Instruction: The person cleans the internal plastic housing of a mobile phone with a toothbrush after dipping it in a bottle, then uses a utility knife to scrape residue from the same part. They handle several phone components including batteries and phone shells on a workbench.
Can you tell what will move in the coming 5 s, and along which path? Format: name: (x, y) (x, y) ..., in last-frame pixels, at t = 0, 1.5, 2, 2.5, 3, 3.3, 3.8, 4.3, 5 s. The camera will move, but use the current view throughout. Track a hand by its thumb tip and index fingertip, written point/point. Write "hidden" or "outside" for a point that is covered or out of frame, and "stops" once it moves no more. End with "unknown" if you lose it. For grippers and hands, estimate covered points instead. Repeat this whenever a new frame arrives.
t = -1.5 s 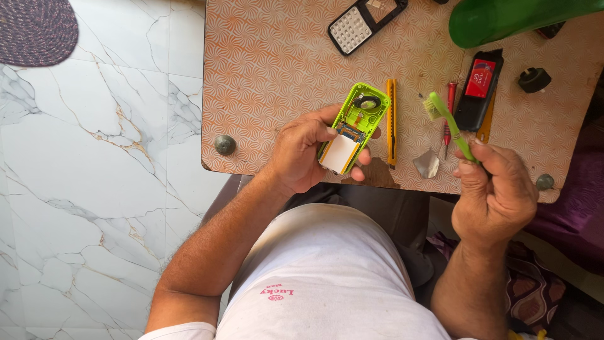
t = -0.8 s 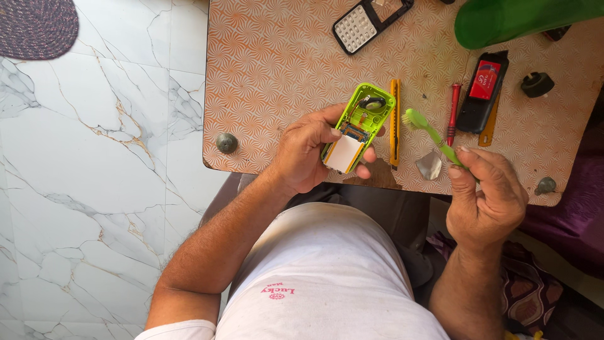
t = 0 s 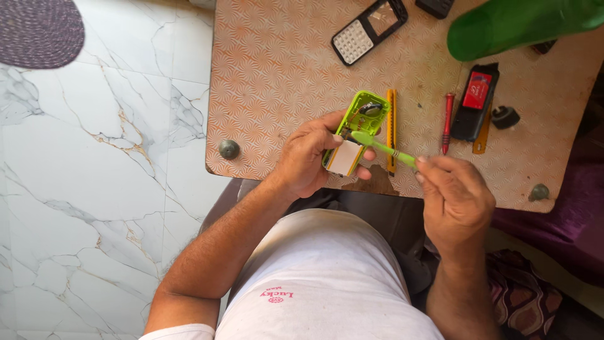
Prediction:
right hand: (417, 169)/(419, 159) (416, 163)/(419, 151) (413, 165)/(412, 151) (420, 163)/(421, 151) (428, 168)/(433, 156) (426, 170)/(429, 159) (416, 166)/(417, 152) (416, 163)/(416, 151) (418, 171)/(416, 159)

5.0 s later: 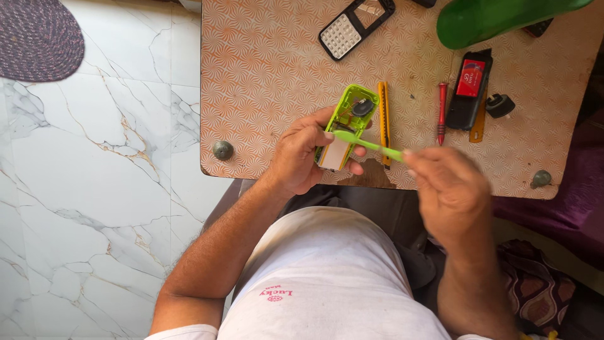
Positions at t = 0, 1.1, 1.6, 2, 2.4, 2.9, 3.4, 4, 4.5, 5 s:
lime green phone housing: (348, 127) (344, 126) (347, 128) (344, 126) (345, 126) (341, 118) (341, 121) (342, 125) stops
green toothbrush: (382, 149) (383, 145) (380, 142) (386, 142) (390, 145) (382, 175) (338, 185) (332, 200) (338, 208) (346, 204)
left hand: (327, 137)/(360, 109) (325, 137)/(358, 108) (327, 136)/(360, 111) (327, 137)/(360, 108) (325, 135)/(360, 109) (320, 111)/(353, 96) (319, 115)/(352, 104) (322, 119)/(356, 109) (324, 126)/(357, 109) (325, 122)/(360, 109)
right hand: (411, 166)/(407, 153) (411, 161)/(410, 149) (407, 156)/(404, 142) (413, 161)/(411, 148) (419, 160)/(417, 146) (378, 171)/(385, 148) (337, 171)/(344, 149) (337, 168)/(339, 151) (344, 171)/(345, 159) (347, 173)/(354, 161)

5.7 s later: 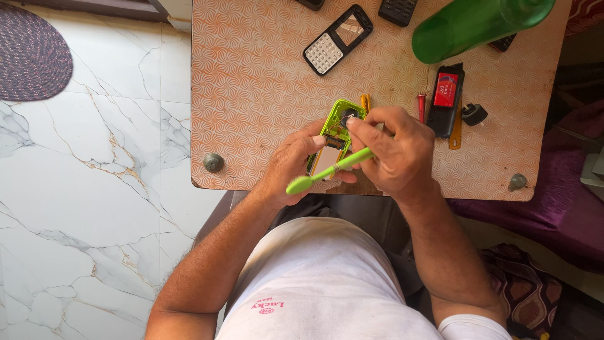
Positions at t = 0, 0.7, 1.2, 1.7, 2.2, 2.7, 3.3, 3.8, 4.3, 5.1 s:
lime green phone housing: (337, 142) (337, 142) (337, 143) (337, 144) (331, 134) (331, 127) (330, 128) (330, 128) (330, 131) (323, 134)
green toothbrush: (338, 166) (333, 186) (340, 185) (338, 173) (413, 135) (353, 169) (345, 167) (344, 168) (428, 135) (390, 90)
left hand: (319, 138)/(349, 120) (318, 143)/(345, 125) (319, 143)/(348, 125) (319, 143)/(347, 124) (308, 125)/(344, 115) (313, 129)/(337, 104) (319, 138)/(335, 107) (318, 138)/(336, 106) (312, 134)/(335, 106) (304, 127)/(332, 112)
right hand: (349, 132)/(350, 119) (342, 155)/(346, 138) (344, 159)/(355, 138) (347, 134)/(347, 121) (383, 135)/(398, 119) (331, 169)/(346, 136) (329, 174)/(346, 142) (331, 173)/(349, 143) (391, 156)/(391, 137) (373, 133)/(391, 106)

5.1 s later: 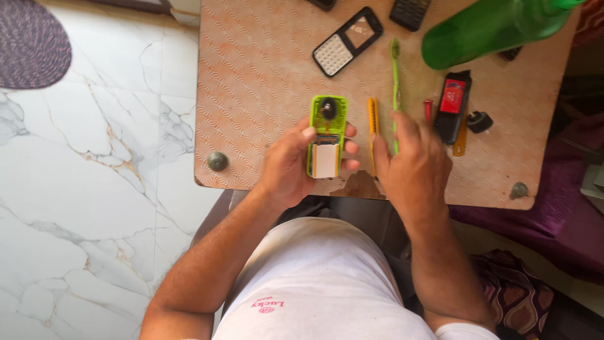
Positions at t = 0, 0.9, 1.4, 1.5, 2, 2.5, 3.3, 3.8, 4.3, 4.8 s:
lime green phone housing: (327, 137) (332, 147) (333, 146) (333, 146) (336, 148) (337, 149) (343, 150) (337, 148) (329, 134) (330, 137)
yellow utility knife: (373, 130) (415, 160) (419, 158) (415, 160) (412, 160) (407, 158) (426, 155) (406, 173) (352, 165) (354, 145)
left hand: (309, 129)/(337, 116) (331, 152)/(354, 124) (328, 143)/(350, 126) (328, 142)/(350, 127) (330, 146)/(352, 128) (332, 150)/(353, 127) (340, 143)/(359, 132) (326, 138)/(360, 122) (313, 123)/(339, 104) (320, 131)/(342, 108)
right hand: (375, 139)/(395, 113) (395, 153)/(410, 146) (398, 154)/(414, 147) (394, 155)/(409, 148) (389, 153)/(405, 146) (383, 151)/(403, 146) (403, 146)/(418, 140) (392, 162)/(401, 153) (312, 184)/(340, 156) (317, 162)/(339, 137)

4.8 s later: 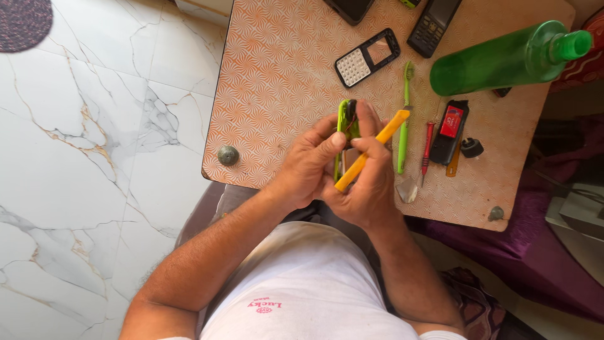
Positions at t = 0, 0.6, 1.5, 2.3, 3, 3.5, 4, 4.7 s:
lime green phone housing: (343, 140) (368, 153) (404, 161) (397, 159) (396, 158) (392, 157) (347, 145) (354, 154)
yellow utility knife: (373, 150) (400, 165) (432, 180) (425, 177) (424, 178) (420, 167) (424, 166) (403, 130)
left hand: (336, 133)/(354, 114) (348, 130)/(376, 132) (384, 177)/(397, 156) (382, 176)/(394, 152) (376, 177)/(391, 151) (382, 172)/(380, 139) (338, 137)/(359, 122) (357, 163)/(367, 130)
right hand: (327, 163)/(357, 141) (342, 182)/(385, 156) (421, 188)/(425, 156) (412, 187)/(414, 145) (409, 185)/(413, 150) (393, 178)/(417, 154) (386, 171)/(402, 155) (382, 137)/(385, 125)

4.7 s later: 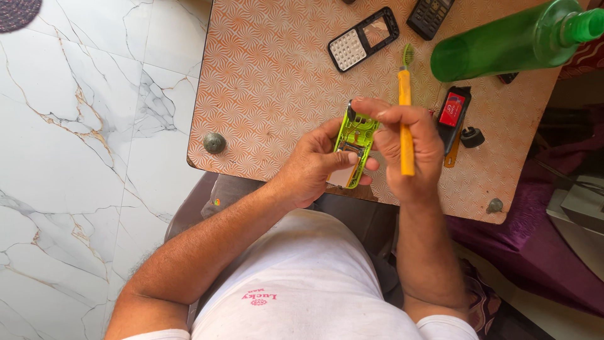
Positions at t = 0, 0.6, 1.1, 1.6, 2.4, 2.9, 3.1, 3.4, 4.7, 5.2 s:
lime green phone housing: (353, 145) (354, 146) (354, 146) (357, 148) (360, 152) (362, 154) (361, 155) (363, 155) (357, 149) (353, 147)
yellow utility knife: (406, 123) (466, 101) (401, 181) (434, 179) (420, 175) (421, 168) (422, 166) (429, 160) (408, 183) (391, 181)
left hand: (357, 156)/(368, 121) (353, 144)/(369, 127) (351, 144)/(367, 134) (357, 141)/(371, 140) (352, 140)/(374, 145) (355, 142)/(375, 145) (356, 144)/(376, 146) (358, 143)/(379, 142) (351, 143)/(371, 137) (346, 144)/(367, 138)
right hand: (384, 130)/(387, 117) (457, 112)/(449, 84) (388, 178)/(395, 165) (418, 178)/(430, 170) (397, 163)/(406, 155) (396, 160)/(404, 150) (396, 159)/(404, 149) (401, 155)/(408, 145) (395, 166)/(403, 160) (378, 165)/(386, 162)

